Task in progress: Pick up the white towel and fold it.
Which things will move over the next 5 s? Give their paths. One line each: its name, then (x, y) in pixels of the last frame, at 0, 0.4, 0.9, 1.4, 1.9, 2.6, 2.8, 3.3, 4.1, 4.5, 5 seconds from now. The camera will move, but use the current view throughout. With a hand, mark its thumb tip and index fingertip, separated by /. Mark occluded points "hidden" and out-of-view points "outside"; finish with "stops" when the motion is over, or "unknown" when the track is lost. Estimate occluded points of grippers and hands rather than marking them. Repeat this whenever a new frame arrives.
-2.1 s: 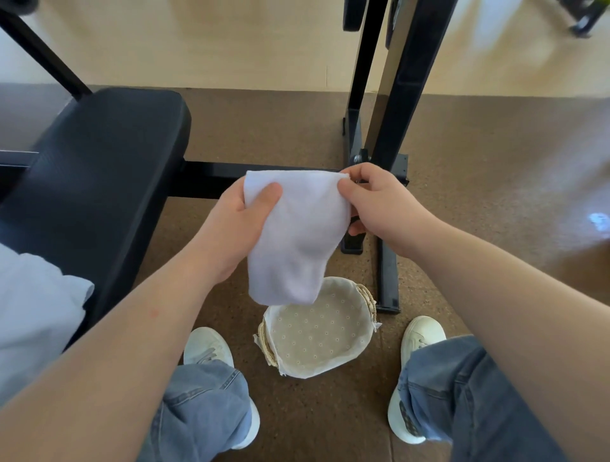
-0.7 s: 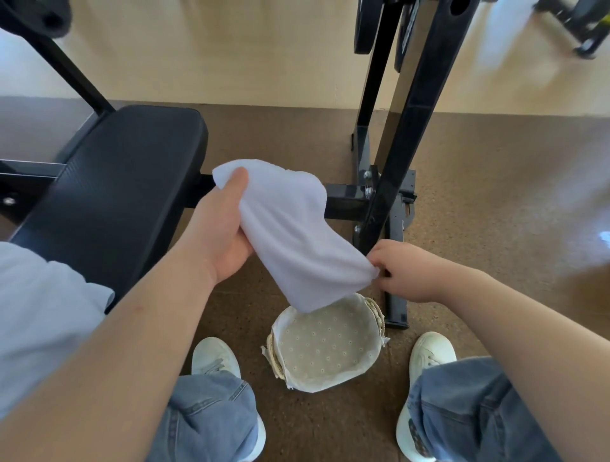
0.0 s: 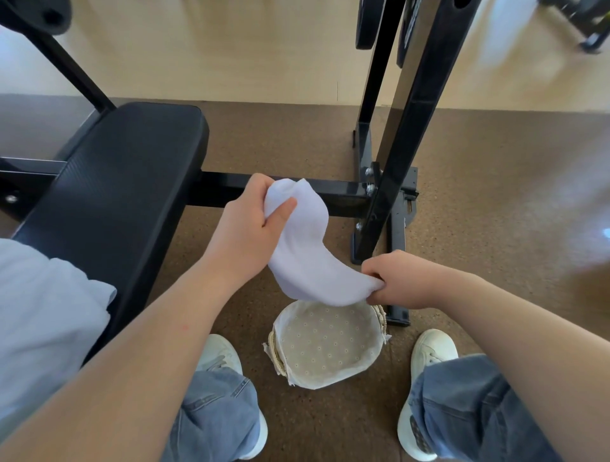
small white towel: (305, 250) (295, 245) (315, 262) (329, 230) (323, 252) (323, 242) (323, 250) (322, 242) (326, 249) (328, 245) (321, 232)
left hand: (292, 195)/(280, 185) (285, 185)/(273, 177) (317, 213)/(317, 207) (299, 213)/(299, 206) (294, 217)/(279, 202) (290, 237)/(291, 208) (287, 234)/(286, 216) (293, 205)/(285, 206) (309, 247)/(295, 199) (299, 239)/(298, 205) (274, 202)/(287, 203)
right hand: (364, 298)/(370, 293) (370, 309)/(379, 278) (338, 237)/(339, 195) (356, 213)/(353, 205) (346, 224)/(349, 205) (356, 236)/(346, 208) (352, 233)/(346, 221) (352, 213)/(351, 205) (343, 252)/(340, 207) (357, 231)/(347, 210) (342, 245)/(349, 178)

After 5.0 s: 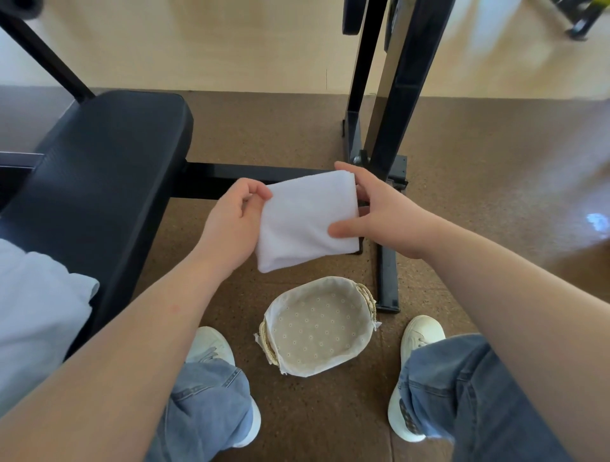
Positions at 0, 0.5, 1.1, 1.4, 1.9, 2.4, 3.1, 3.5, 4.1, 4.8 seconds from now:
small white towel: (307, 219) (312, 222) (311, 237) (311, 244) (313, 205) (274, 218) (299, 256) (297, 267) (309, 302) (286, 338)
left hand: (258, 189)/(271, 190) (295, 248)/(284, 191) (290, 241)/(287, 218) (294, 245)/(290, 227) (310, 234)/(307, 210) (277, 198)/(274, 203) (283, 199)/(295, 216) (295, 219)/(291, 221) (289, 266)/(284, 269) (268, 323)/(266, 305)
right hand: (327, 232)/(334, 164) (338, 235)/(325, 187) (341, 251)/(327, 222) (324, 262)/(314, 223) (332, 222)/(339, 206) (289, 230)/(288, 224) (304, 234)/(296, 234) (299, 251)/(285, 238) (306, 298)/(308, 282) (285, 330)/(293, 319)

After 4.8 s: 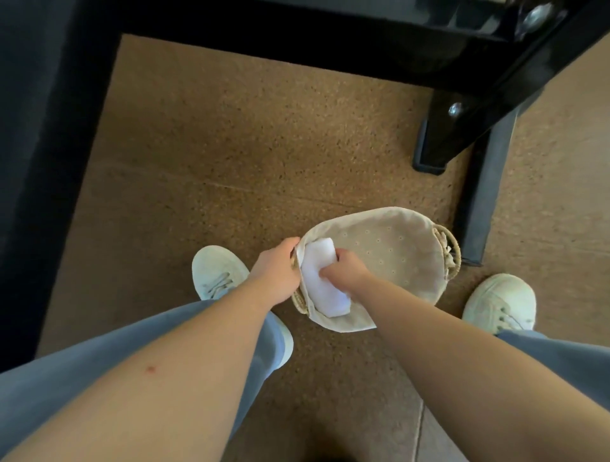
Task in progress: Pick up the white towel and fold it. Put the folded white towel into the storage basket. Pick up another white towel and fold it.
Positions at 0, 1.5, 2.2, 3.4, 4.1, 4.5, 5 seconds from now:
left hand: (300, 261)/(300, 234) (311, 268)/(301, 232) (332, 263)/(312, 197) unknown
right hand: (322, 269)/(331, 253) (330, 297)/(312, 244) (336, 257)/(343, 177) unknown

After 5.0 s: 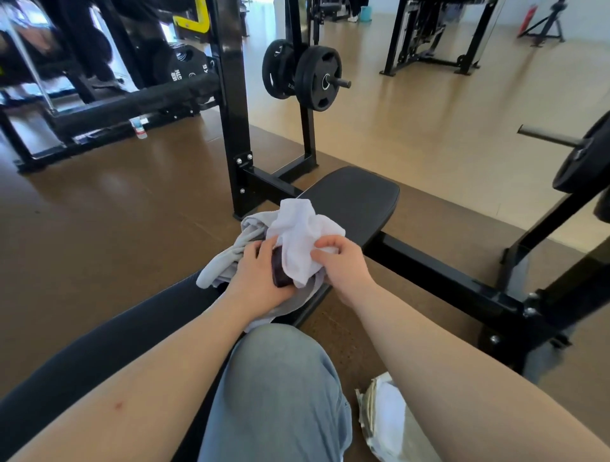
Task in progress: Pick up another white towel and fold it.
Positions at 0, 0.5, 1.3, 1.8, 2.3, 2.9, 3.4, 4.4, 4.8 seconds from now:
white towel with ragged edges: (302, 240) (305, 212) (309, 244) (333, 228) (384, 236) (464, 336) (450, 350) (460, 334) (460, 341)
bundle of grey and purple cloths: (248, 255) (273, 264) (270, 259) (276, 260) (285, 260) (276, 266) stops
left hand: (300, 279)/(280, 234) (274, 277)/(255, 257) (308, 253)/(282, 232) (267, 274)/(242, 249) (305, 265)/(289, 244) (466, 286)/(462, 302) (456, 294)/(452, 295) (475, 292)/(466, 296) (469, 283)/(480, 277)
right hand: (314, 248)/(313, 243) (343, 194)/(332, 179) (322, 255)/(326, 220) (360, 206)/(372, 174) (417, 198)/(427, 162) (479, 310)/(489, 257) (508, 312)/(492, 310) (513, 325)/(499, 319) (497, 317)/(485, 321)

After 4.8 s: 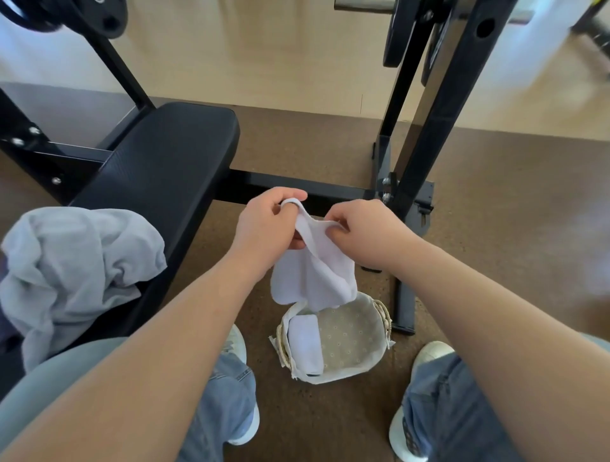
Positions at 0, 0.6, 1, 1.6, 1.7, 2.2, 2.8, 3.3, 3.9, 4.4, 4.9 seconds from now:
white towel with ragged edges: (315, 259) (304, 250) (293, 261) (335, 263) (329, 260) (310, 250) (318, 255) (308, 307) (317, 269) (308, 253) (310, 264)
left hand: (291, 199)/(301, 187) (271, 195)/(279, 183) (282, 200)/(289, 186) (339, 248)/(327, 230) (326, 235)/(322, 233) (301, 226)/(306, 206) (302, 220)/(315, 204) (313, 238)/(328, 234) (290, 215)/(298, 193) (258, 194)/(272, 183) (321, 219)/(312, 233)
right hand: (331, 223)/(324, 231) (336, 236)/(312, 232) (290, 253)/(303, 257) (328, 192)/(327, 209) (326, 190)/(321, 198) (327, 224)/(322, 216) (329, 203)/(336, 204) (335, 224)/(326, 222) (323, 245)/(327, 246) (354, 247)/(358, 256) (315, 220)/(312, 203)

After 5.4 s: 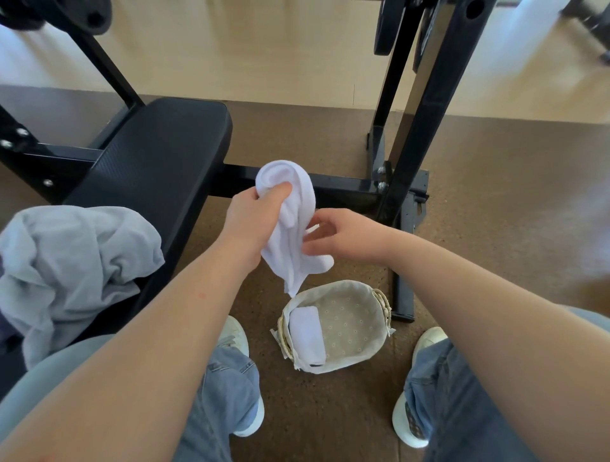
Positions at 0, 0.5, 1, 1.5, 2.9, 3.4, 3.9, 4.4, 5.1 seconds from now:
white towel with ragged edges: (289, 224) (314, 244) (318, 243) (299, 248) (317, 271) (299, 258) (319, 240) (310, 263) (312, 259)
left hand: (288, 177)/(284, 185) (282, 201)/(260, 176) (326, 218)/(318, 213) (283, 193)/(280, 202) (325, 216)/(310, 232) (291, 213)/(301, 209) (308, 202)/(310, 200) (316, 202)/(312, 197) (316, 198)/(311, 195)
right hand: (299, 244)/(298, 229) (317, 210)/(316, 219) (325, 207)/(319, 178) (295, 229)/(314, 214) (311, 211)/(303, 188) (289, 212)/(295, 213) (328, 185)/(322, 184) (314, 202)/(313, 195) (315, 202)/(310, 198)

